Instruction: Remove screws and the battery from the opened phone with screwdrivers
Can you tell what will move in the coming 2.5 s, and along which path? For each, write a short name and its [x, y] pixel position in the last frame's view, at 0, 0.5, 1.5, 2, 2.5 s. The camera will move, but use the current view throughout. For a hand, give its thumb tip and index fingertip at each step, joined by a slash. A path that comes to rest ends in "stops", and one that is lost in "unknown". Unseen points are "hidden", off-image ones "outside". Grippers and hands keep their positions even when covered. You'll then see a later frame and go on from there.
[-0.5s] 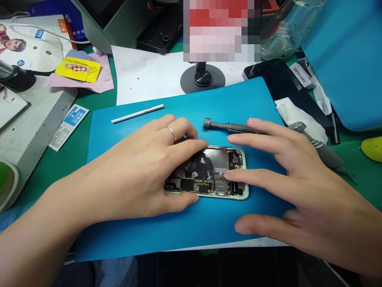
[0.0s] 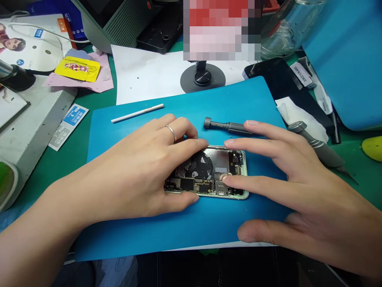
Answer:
left hand: [196, 187]/[206, 152] [194, 186]/[205, 151] [194, 184]/[204, 152] [202, 195]/[211, 154] [210, 213]/[212, 196]
right hand: [236, 229]/[225, 183] [236, 230]/[225, 188] [232, 220]/[222, 179] [238, 210]/[228, 163] [257, 173]/[240, 154]

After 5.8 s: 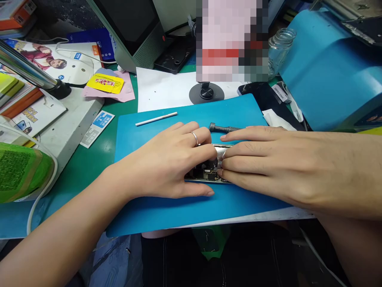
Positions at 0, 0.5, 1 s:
right hand: [251, 170]/[225, 185] [244, 176]/[221, 167] [245, 159]/[225, 170]

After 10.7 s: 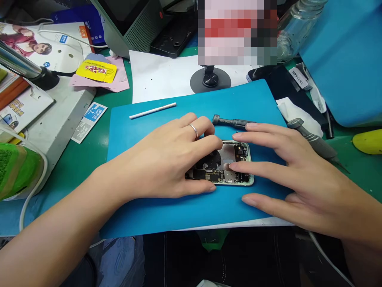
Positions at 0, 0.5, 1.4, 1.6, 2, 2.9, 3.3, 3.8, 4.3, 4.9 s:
dark gray precision screwdriver: [239, 124] [239, 124] [254, 105] [337, 56] [294, 91] [306, 94] [319, 82] [350, 67] [349, 59] hidden
left hand: [214, 182]/[214, 154] [220, 190]/[218, 152] [141, 72]/[151, 81] [180, 109]/[187, 115] [183, 110]/[190, 118] [187, 114]/[192, 121] [188, 116]/[192, 123] [191, 115]/[196, 124] [191, 116]/[195, 124] [267, 149]/[265, 136]
right hand: [243, 191]/[231, 170] [248, 187]/[234, 157] [245, 107]/[247, 108] [310, 52]/[314, 51] [289, 73]/[289, 87] [294, 52]/[297, 82] [339, 36]/[288, 74] [341, 77]/[330, 65] [347, 58]/[328, 55] unknown

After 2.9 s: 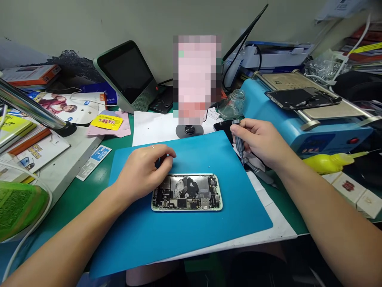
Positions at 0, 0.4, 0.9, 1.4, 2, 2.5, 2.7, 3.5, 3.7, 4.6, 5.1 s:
dark gray precision screwdriver: [239, 143] [239, 140] [239, 140] [241, 134] [355, 189] [336, 218] [336, 204] [288, 190] [292, 193] [348, 235] outside
gray precision screwdriver with silver cap: [262, 175] [262, 175] [262, 175] [262, 175] [262, 175] [263, 175] [264, 166] [265, 179] [268, 183] [260, 168] [239, 142]
left hand: [170, 156]/[174, 159] [171, 157]/[175, 160] [172, 156]/[177, 161] [173, 157]/[177, 161] [222, 179]/[223, 169] [245, 164]/[248, 162] [248, 160]/[250, 159] [283, 190]/[288, 187] [286, 194]/[293, 189] [269, 177]/[273, 170] [253, 149]/[246, 144]
right hand: [225, 124]/[235, 135] [235, 125]/[227, 132] [236, 144]/[231, 139] [238, 136]/[234, 131] [357, 165]/[336, 181] [333, 194]/[318, 206] [343, 188]/[323, 197] [258, 178]/[250, 167] [261, 180]/[252, 170] [296, 222]/[304, 206] [338, 208]/[342, 233]

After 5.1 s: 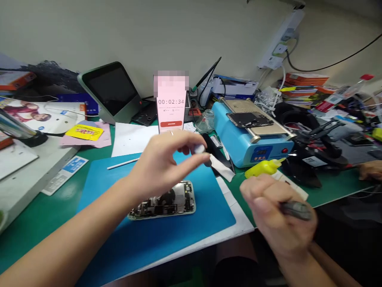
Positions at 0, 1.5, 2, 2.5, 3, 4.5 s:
dark gray precision screwdriver: [283, 207] [205, 162] [205, 161] [207, 162] [203, 167] [203, 167]
gray precision screwdriver with silver cap: [197, 149] [155, 161] [156, 163] [136, 146] stops
left hand: [208, 154]/[204, 151] [152, 160]/[156, 156] [157, 163]/[157, 163] [138, 145]/[136, 147] [179, 182]/[176, 173] [175, 175]/[177, 175]
right hand: [257, 192]/[262, 210] [200, 152]/[205, 159] [200, 152]/[205, 157] [202, 153]/[205, 157] [201, 158]/[202, 164] [203, 160]/[203, 165]

